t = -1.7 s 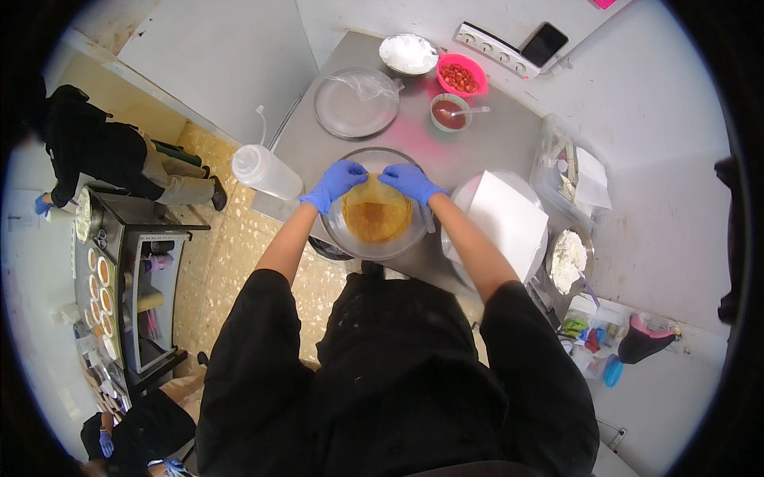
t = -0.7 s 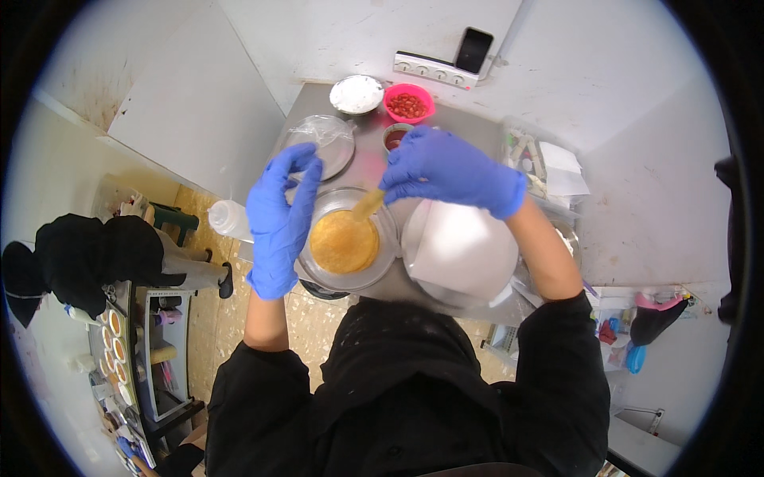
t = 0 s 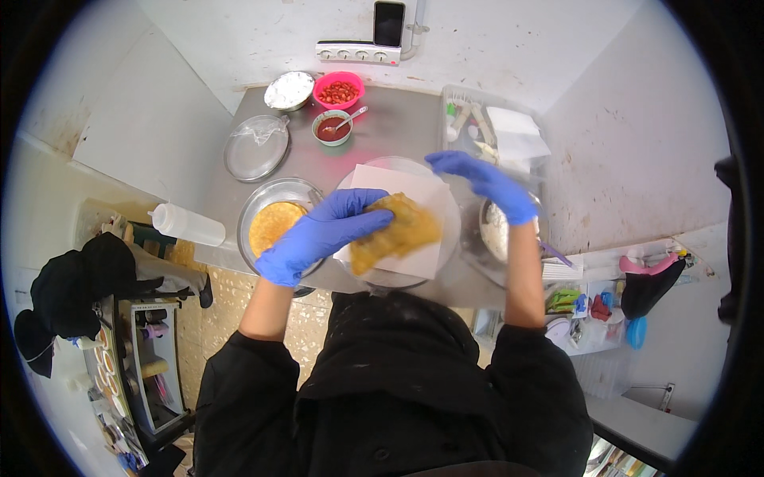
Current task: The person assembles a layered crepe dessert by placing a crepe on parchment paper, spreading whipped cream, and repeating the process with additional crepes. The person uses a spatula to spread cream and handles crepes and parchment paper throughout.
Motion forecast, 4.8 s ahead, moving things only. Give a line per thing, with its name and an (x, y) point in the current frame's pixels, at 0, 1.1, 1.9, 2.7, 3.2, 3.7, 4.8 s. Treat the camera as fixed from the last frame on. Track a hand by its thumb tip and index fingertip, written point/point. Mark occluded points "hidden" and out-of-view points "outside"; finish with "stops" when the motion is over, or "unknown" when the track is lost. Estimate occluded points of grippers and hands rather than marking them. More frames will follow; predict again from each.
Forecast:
thin golden crepe: (396, 233) (376, 209) (395, 172) (393, 219) (399, 227) (390, 223) (393, 221)
left hand: (387, 222)/(397, 212) (369, 192)/(371, 186) (358, 189)/(372, 157) (358, 218)/(377, 190) (360, 235)/(380, 202) (353, 220)/(372, 194) (355, 217)/(380, 193)
right hand: (455, 189)/(442, 173) (395, 203)/(383, 186) (428, 153)/(426, 151) (408, 187)/(410, 186) (415, 199)/(414, 202) (403, 187)/(406, 187) (407, 187)/(404, 176)

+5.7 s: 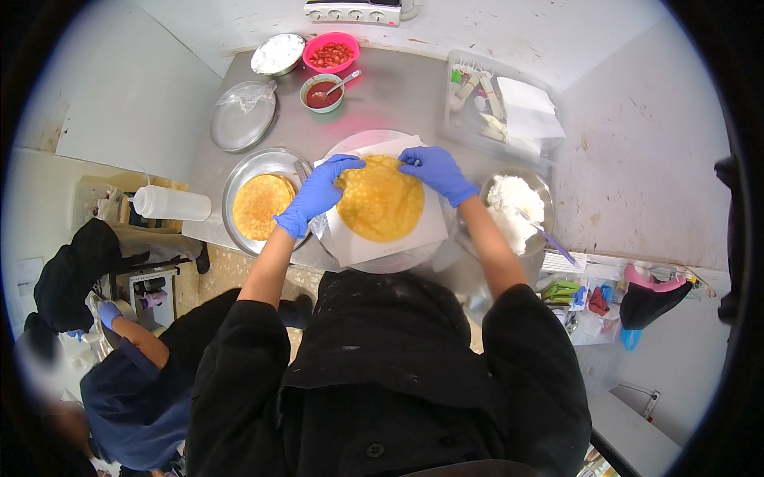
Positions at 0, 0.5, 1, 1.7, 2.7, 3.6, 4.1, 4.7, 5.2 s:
left hand: (337, 191)/(364, 165) (336, 189)/(353, 164) (354, 241)/(359, 227) (343, 237)/(355, 223) (383, 209)/(370, 168) (334, 237)/(339, 211) (375, 256)/(377, 224) (407, 186)/(393, 148) (394, 172)/(386, 136)
right hand: (401, 170)/(402, 161) (406, 166)/(407, 156) (382, 249)/(381, 235) (373, 246)/(374, 237) (399, 195)/(401, 163) (416, 232)/(428, 192) (392, 263)/(396, 230) (472, 176)/(489, 151) (517, 298)/(524, 283)

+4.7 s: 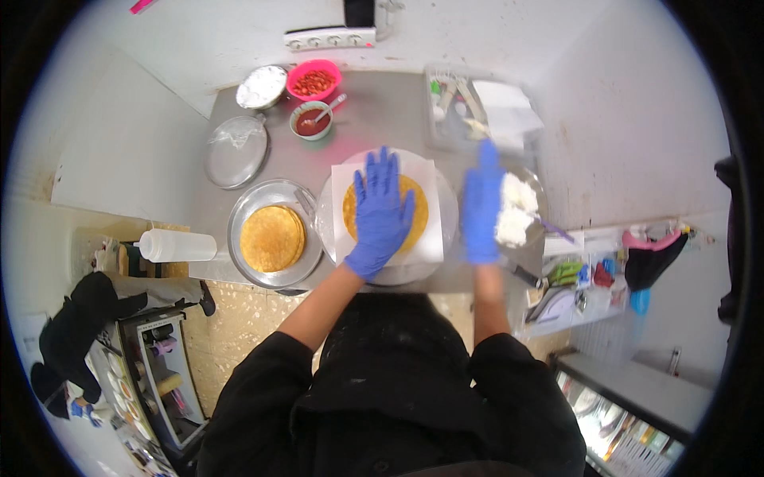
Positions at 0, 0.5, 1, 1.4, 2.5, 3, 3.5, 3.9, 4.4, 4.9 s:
black-handled metal offset spatula: (518, 270) (506, 263) (512, 276) (577, 233) (531, 245) (497, 229) (561, 242) (536, 254) (451, 242) (410, 224)
left hand: (409, 197)/(391, 164) (396, 186)/(384, 153) (411, 226)/(395, 202) (481, 218)/(478, 219) (475, 215)/(477, 214) (450, 302)/(449, 296) (472, 258)/(463, 243) (480, 247)/(469, 221) (376, 321)/(384, 311) (326, 231)/(327, 230)
right hand: (469, 178)/(480, 152) (526, 286)/(529, 271) (519, 291)/(516, 277) (563, 241)/(554, 229) (525, 252)/(521, 249) (495, 263)/(486, 245) (553, 257)/(547, 246) (534, 262)/(528, 256) (467, 266)/(459, 246) (445, 243)/(426, 224)

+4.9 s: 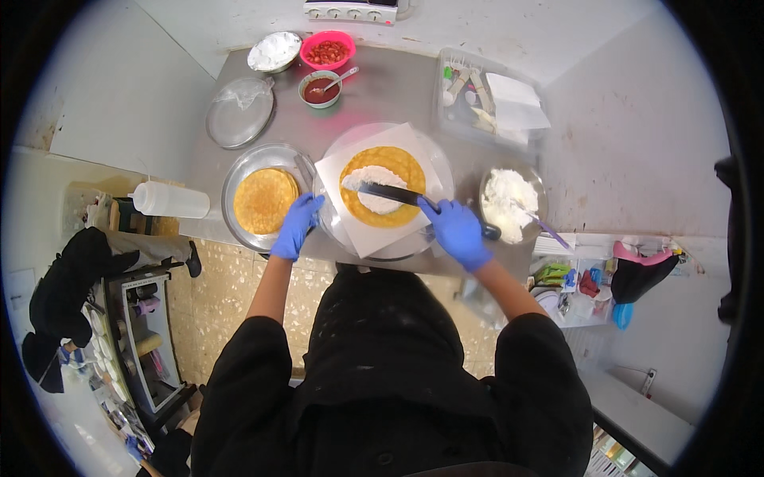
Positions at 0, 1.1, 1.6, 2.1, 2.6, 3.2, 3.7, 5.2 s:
black-handled metal offset spatula: (408, 198) (410, 186) (413, 178) (405, 197) (400, 200) (399, 212) (405, 191) (432, 226)
left hand: (322, 199)/(322, 198) (323, 238)/(329, 228) (338, 251)/(344, 246) (342, 252)/(347, 246) (331, 247)/(335, 239) (336, 252)/(341, 237) (336, 251)/(339, 232) (379, 279)/(377, 270)
right hand: (439, 224)/(422, 203) (435, 213)/(420, 191) (438, 205)/(423, 186) (433, 213)/(418, 196) (429, 221)/(413, 207) (427, 222)/(415, 207) (429, 214)/(417, 198) (455, 250)/(447, 236)

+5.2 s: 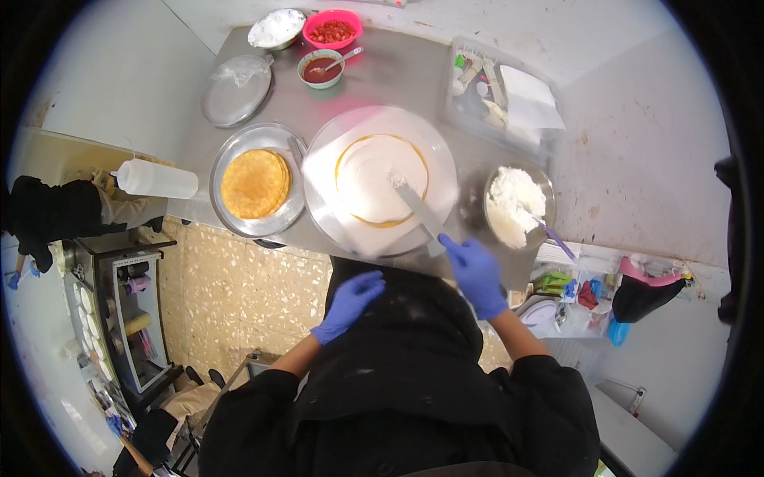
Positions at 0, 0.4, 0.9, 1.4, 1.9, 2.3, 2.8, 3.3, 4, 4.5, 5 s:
black-handled metal offset spatula: (430, 223) (424, 222) (488, 215) (497, 275) (493, 295) (468, 182) (474, 180) (479, 178) (491, 186) (485, 192) (478, 188)
left hand: (368, 276)/(367, 265) (362, 280)/(362, 264) (317, 231)/(319, 216) (319, 248)/(329, 220) (244, 190)/(244, 184) (235, 178)/(231, 173) (234, 176)/(231, 175) (236, 178)/(232, 178) (242, 179)/(238, 173) (251, 181)/(245, 177) (255, 182)/(252, 172)
right hand: (453, 252)/(445, 235) (442, 253)/(436, 238) (482, 254)/(487, 236) (497, 306)/(491, 298) (498, 318)/(486, 320) (464, 202)/(454, 196) (468, 203)/(459, 196) (473, 203)/(463, 195) (485, 212)/(477, 205) (480, 213)/(470, 208) (474, 211)/(465, 206)

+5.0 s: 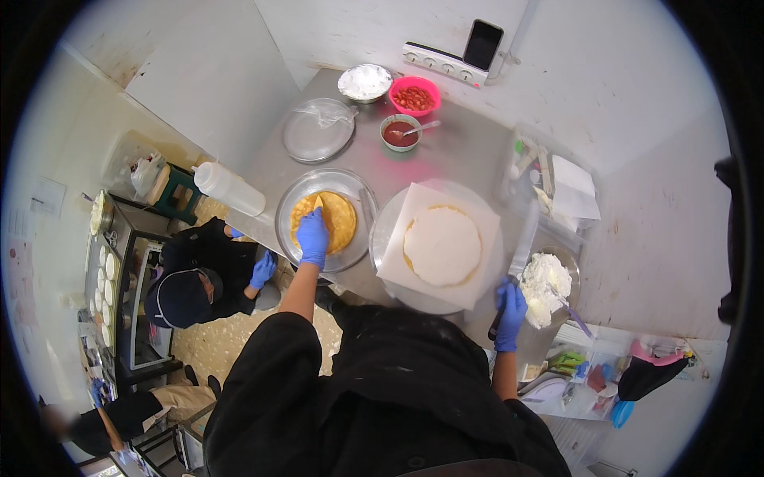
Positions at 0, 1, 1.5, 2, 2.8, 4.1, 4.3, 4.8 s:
thin golden crepe: (331, 219) (332, 222) (336, 231) (310, 221) (331, 220) (430, 248) (445, 239) (499, 236)
black-handled metal offset spatula: (517, 267) (512, 265) (503, 259) (471, 244) (450, 237) (464, 160) (483, 163) (503, 145)
left hand: (318, 220)/(317, 210) (327, 240)/(331, 232) (316, 226)/(323, 215) (289, 197)/(298, 186) (336, 221)/(325, 204) (404, 245)/(413, 204) (428, 239)/(437, 200) (470, 228)/(479, 194)
right hand: (511, 286)/(503, 281) (509, 282)/(501, 276) (499, 277)/(492, 269) (470, 271)/(462, 260) (451, 270)/(444, 261) (431, 221)/(429, 200) (455, 214)/(455, 198) (491, 203)/(497, 197)

